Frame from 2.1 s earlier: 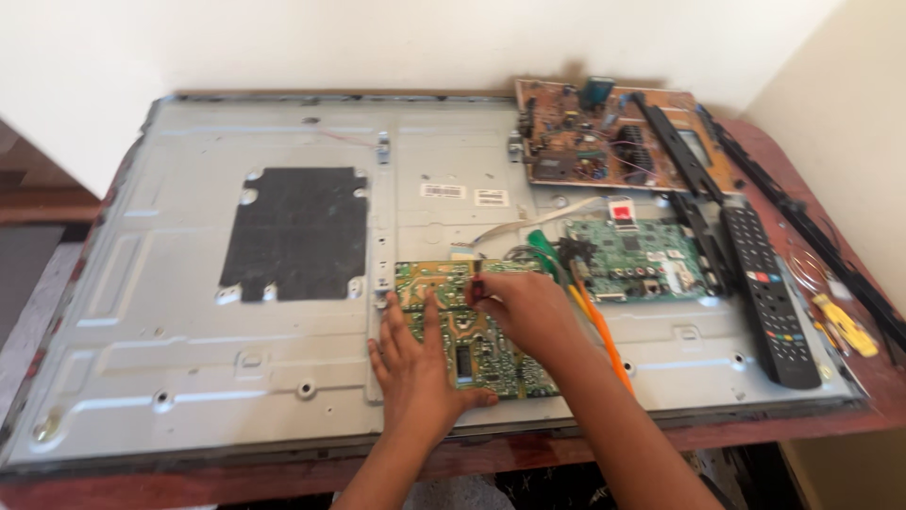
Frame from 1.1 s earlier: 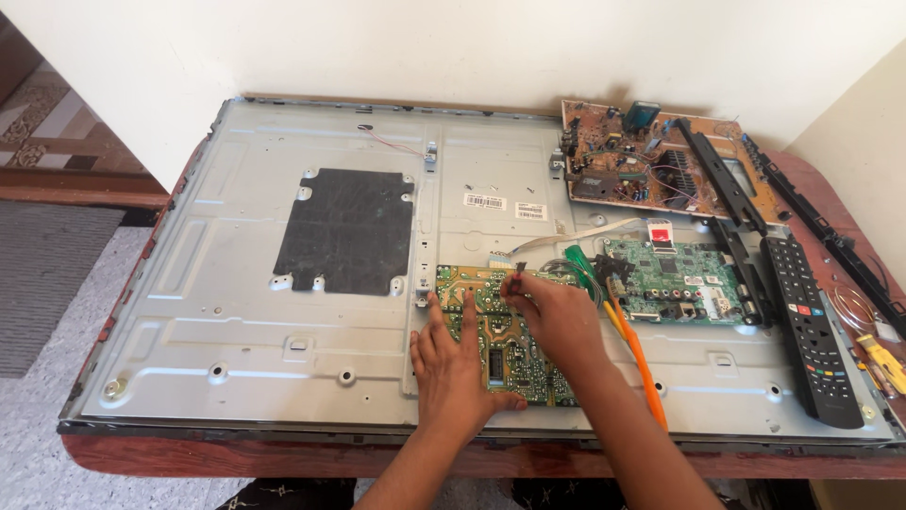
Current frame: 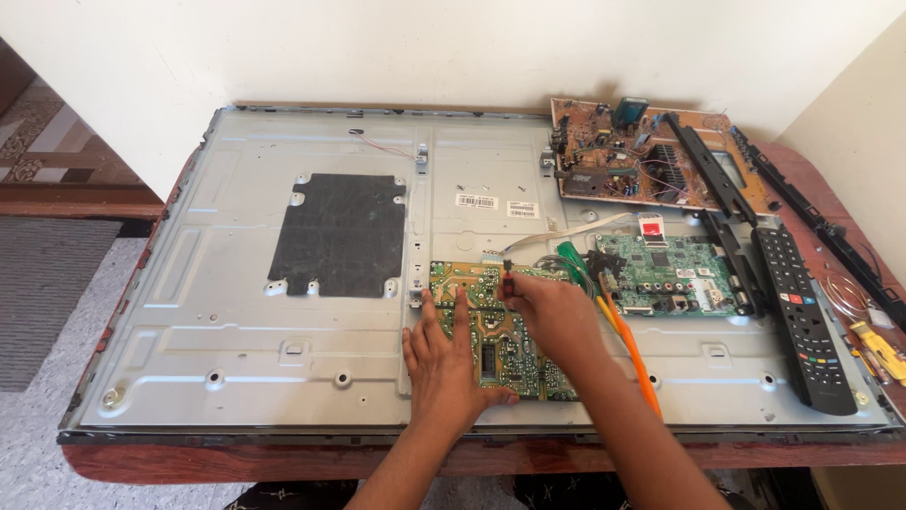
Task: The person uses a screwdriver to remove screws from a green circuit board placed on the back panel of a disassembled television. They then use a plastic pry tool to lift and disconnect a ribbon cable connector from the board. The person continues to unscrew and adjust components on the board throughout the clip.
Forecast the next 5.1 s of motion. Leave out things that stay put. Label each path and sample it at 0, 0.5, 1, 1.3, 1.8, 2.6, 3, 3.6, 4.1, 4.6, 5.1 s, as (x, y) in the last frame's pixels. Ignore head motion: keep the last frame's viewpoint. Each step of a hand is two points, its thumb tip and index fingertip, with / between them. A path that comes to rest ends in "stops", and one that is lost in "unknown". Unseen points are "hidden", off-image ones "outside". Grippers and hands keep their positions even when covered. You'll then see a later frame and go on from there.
small red and black screwdriver: (507, 283) (510, 286) (510, 284) (505, 284) (501, 281) (548, 258) (498, 270) (525, 267) (490, 289) (522, 269) (661, 279)
green and tan circuit board: (503, 330) (506, 331) (506, 331) (504, 331) (504, 330) (506, 353) (509, 349) (507, 355) (509, 352) (504, 354) (513, 350)
left hand: (516, 403)/(455, 288) (516, 405)/(455, 288) (517, 404)/(457, 286) (518, 401)/(458, 285) (518, 403)/(456, 286) (505, 348)/(411, 290) (521, 364)/(439, 291) (481, 337)/(416, 290) (503, 348)/(428, 288) (488, 342)/(411, 296) (450, 311)/(419, 298)
right hand: (508, 299)/(506, 291) (512, 307)/(508, 295) (511, 308)/(507, 297) (506, 294)/(506, 282) (502, 292)/(503, 284) (518, 288)/(520, 275) (488, 300)/(488, 278) (497, 298)/(501, 283) (479, 310)/(478, 298) (496, 297)/(499, 287) (654, 309)/(655, 303)

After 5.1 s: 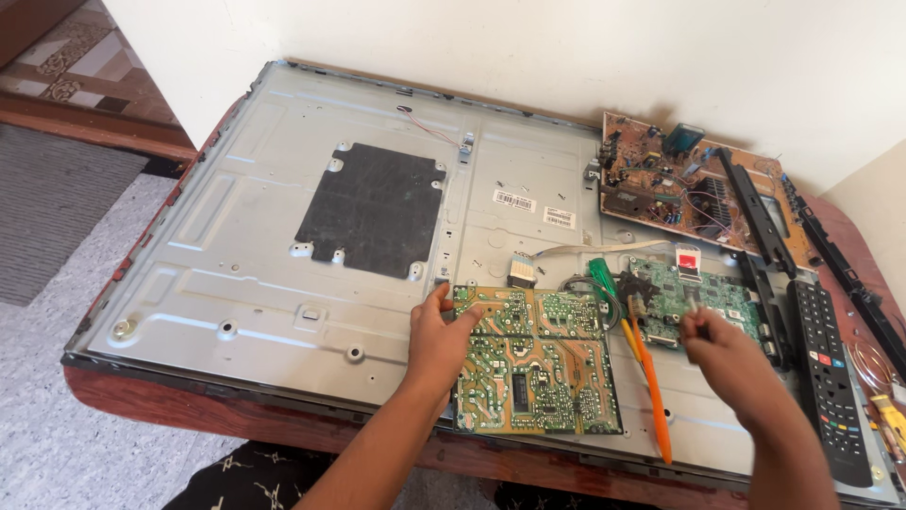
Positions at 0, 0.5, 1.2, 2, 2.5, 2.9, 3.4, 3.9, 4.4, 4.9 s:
small red and black screwdriver: (694, 315) (665, 373) (656, 347) (646, 379) (734, 388) (731, 361) (545, 270) (525, 311) (514, 300) (509, 291)
orange plastic toothbrush: (650, 375) (659, 374) (624, 335) (607, 371) (689, 394) (680, 374) stops
left hand: (477, 309)/(445, 291) (459, 305)/(452, 284) (460, 326)/(462, 283) (486, 324)/(464, 280) (476, 319)/(459, 278) (477, 320)/(460, 280) (488, 334)/(465, 280) stops
right hand: (682, 344)/(683, 338) (658, 399)/(662, 381) (643, 357)/(625, 317) (638, 394)/(611, 375) (718, 406)/(713, 392) (709, 366)/(722, 351) (526, 286)/(530, 274) (519, 322)/(512, 312) (503, 315)/(499, 304) (496, 311)/(500, 300)

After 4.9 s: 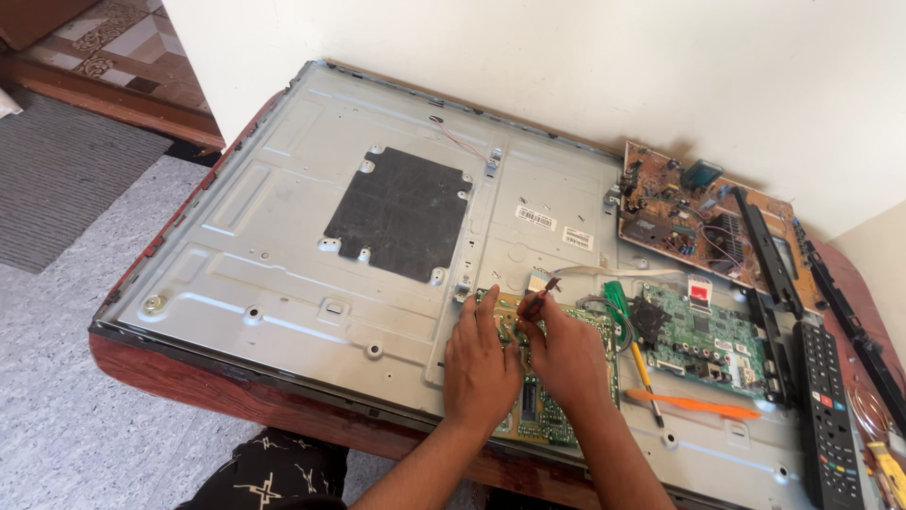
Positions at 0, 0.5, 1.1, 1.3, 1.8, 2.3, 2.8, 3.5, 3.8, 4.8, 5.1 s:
left hand: (513, 346)/(488, 288) (512, 347)/(491, 289) (510, 347)/(492, 291) (512, 348)/(499, 295) (511, 347)/(498, 293) (511, 348)/(499, 293) (528, 355)/(502, 294) stops

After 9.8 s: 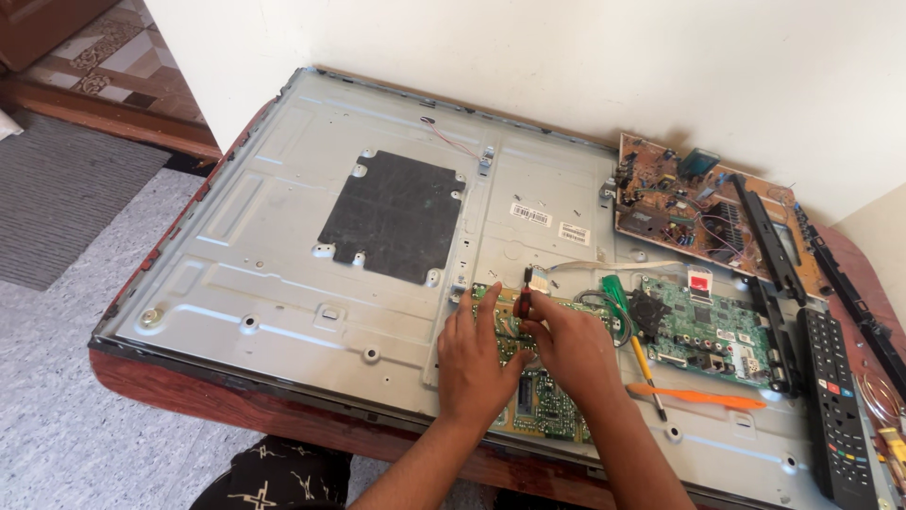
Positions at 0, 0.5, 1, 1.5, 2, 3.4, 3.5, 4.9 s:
small red and black screwdriver: (525, 299) (514, 302) (542, 300) (718, 384) (719, 391) (613, 336) (613, 333) (608, 328)
orange plastic toothbrush: (692, 397) (692, 397) (692, 397) (686, 395) (685, 400) (595, 334) (596, 320) (592, 325)
left hand: (526, 356)/(492, 285) (524, 356)/(492, 285) (528, 354)/(489, 283) (492, 309)/(474, 280) (480, 306)/(472, 280) stops
right hand: (522, 325)/(518, 306) (522, 321)/(525, 307) (530, 319)/(536, 307) (709, 390)/(688, 374) (701, 401)/(701, 389) (590, 356)/(584, 330) (594, 350)/(588, 323) (585, 343)/(591, 324)

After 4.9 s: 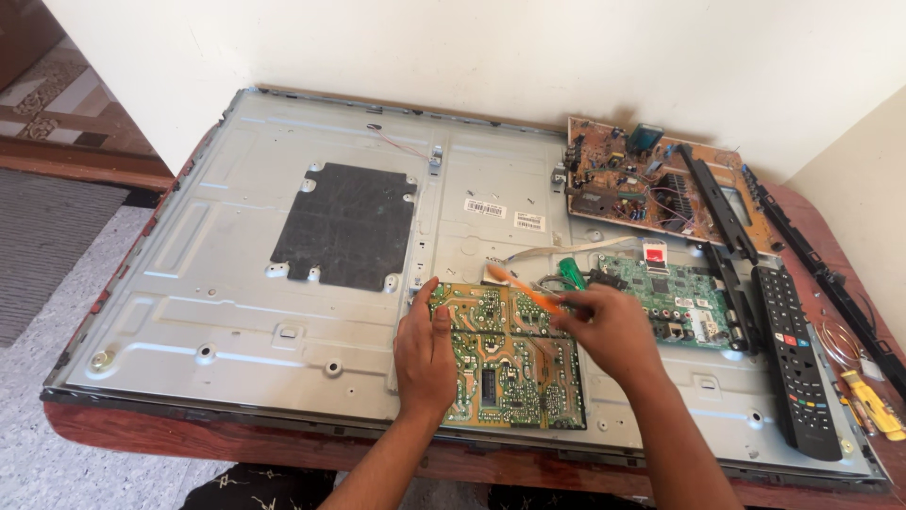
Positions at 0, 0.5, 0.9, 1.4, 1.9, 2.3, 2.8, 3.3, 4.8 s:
small red and black screwdriver: (573, 309) (578, 322) (639, 311) (717, 368) (573, 290) (511, 293) (503, 291) (499, 282) (522, 283)
orange plastic toothbrush: (553, 307) (557, 320) (602, 311) (685, 376) (695, 382) stops
left hand: (441, 307)/(433, 282) (440, 307)/(433, 282) (438, 304)/(430, 279) (440, 303)/(432, 278) (443, 306)/(434, 281) (442, 304)/(432, 278) (447, 304)/(434, 278) (450, 328)/(431, 276) (452, 329)/(433, 276)
right hand: (552, 326)/(557, 306) (557, 340)/(553, 322) (617, 336)/(609, 310) (691, 396)/(693, 376) (563, 308)/(543, 284) (482, 297)/(478, 284) (480, 309)/(484, 295) (477, 300)/(483, 288) (489, 294)/(500, 287)

